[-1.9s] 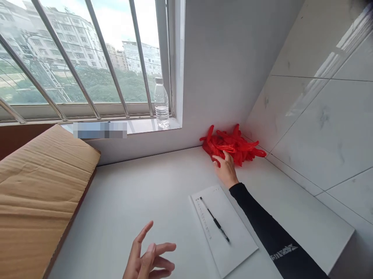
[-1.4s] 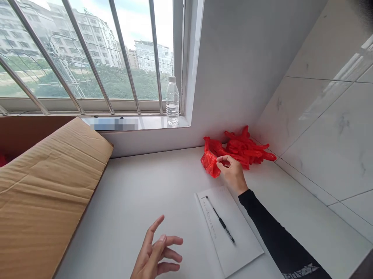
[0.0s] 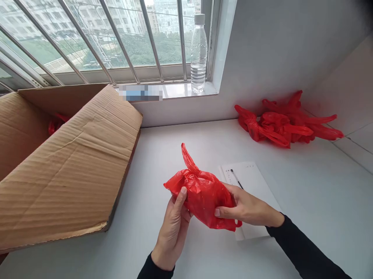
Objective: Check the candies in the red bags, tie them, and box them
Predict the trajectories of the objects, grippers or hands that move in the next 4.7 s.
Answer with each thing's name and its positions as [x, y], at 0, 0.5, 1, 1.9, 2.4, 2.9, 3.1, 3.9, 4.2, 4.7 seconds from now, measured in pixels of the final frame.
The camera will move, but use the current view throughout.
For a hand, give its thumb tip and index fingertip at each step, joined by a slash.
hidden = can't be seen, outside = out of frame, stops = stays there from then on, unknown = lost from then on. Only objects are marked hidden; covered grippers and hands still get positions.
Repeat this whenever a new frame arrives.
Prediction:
red plastic candy bag: [203, 198] [203, 192] [200, 192] [198, 199] [199, 191] [199, 189] [200, 194] [202, 216] [202, 216] [202, 219]
left hand: [185, 188]/[193, 183] [195, 195]/[194, 185] [187, 188]/[193, 183] [192, 193]/[193, 184] [210, 205]/[208, 190] [193, 197]/[198, 187] [184, 199]/[189, 191] [187, 231]/[197, 223] [187, 235]/[195, 217] [176, 252]/[179, 234]
right hand: [216, 215]/[210, 203] [218, 202]/[209, 187] [217, 193]/[219, 204] [215, 209]/[207, 189] [214, 202]/[210, 188] [220, 190]/[212, 184] [222, 193]/[214, 186] [214, 208]/[210, 191] [216, 206]/[209, 193] [229, 238]/[220, 228]

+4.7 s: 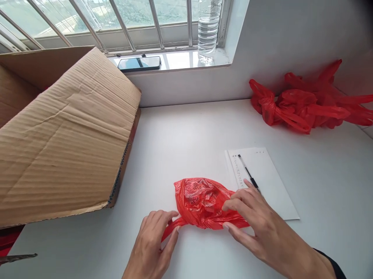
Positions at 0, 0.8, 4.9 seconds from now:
red plastic candy bag: [204, 204] [200, 199] [198, 211]
left hand: [176, 228]/[179, 213] [175, 202]/[176, 204] [136, 202]/[148, 217]
right hand: [230, 220]/[222, 211] [233, 198]/[231, 201] unknown

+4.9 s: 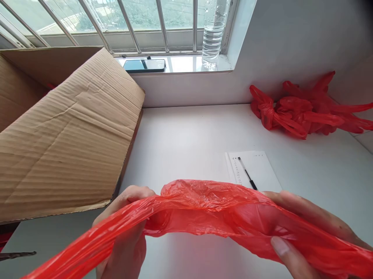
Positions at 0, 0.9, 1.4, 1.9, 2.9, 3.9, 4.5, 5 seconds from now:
red plastic candy bag: [204, 208] [208, 210] [199, 208] [188, 205] [193, 212] stops
red jujube candy packet: hidden hidden hidden [187, 198] [200, 204] stops
left hand: [145, 198]/[155, 213] [156, 217]/[154, 207] [170, 203]/[172, 200] [163, 192]/[168, 191] [161, 190]/[164, 191] [160, 191]/[162, 194] [163, 191]/[164, 195] [163, 189]/[161, 193]

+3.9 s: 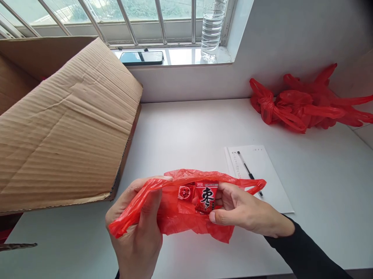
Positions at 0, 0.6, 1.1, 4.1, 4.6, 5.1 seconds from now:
red plastic candy bag: [191, 203] [192, 203] [192, 201] hidden hidden outside

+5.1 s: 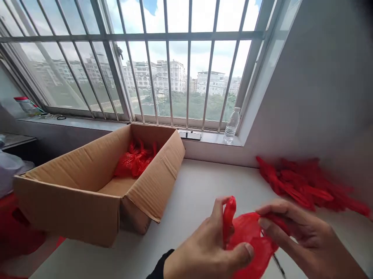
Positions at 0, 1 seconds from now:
red plastic candy bag: [252, 244] [238, 226]
left hand: [256, 249]/[241, 213] [245, 221]/[241, 223]
right hand: [259, 224]/[256, 219] [250, 211]/[237, 203]

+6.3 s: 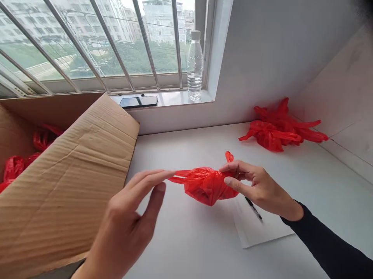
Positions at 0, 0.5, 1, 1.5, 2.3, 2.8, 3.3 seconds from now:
red plastic candy bag: [207, 185] [207, 216] [207, 205] [201, 208] [207, 209] [205, 218] [208, 211]
right hand: [227, 177]/[220, 172] [225, 204]/[219, 206] [226, 205]/[222, 199] [234, 202]/[233, 198] [256, 227]/[252, 217] [240, 230]/[215, 214] [219, 218]/[215, 225]

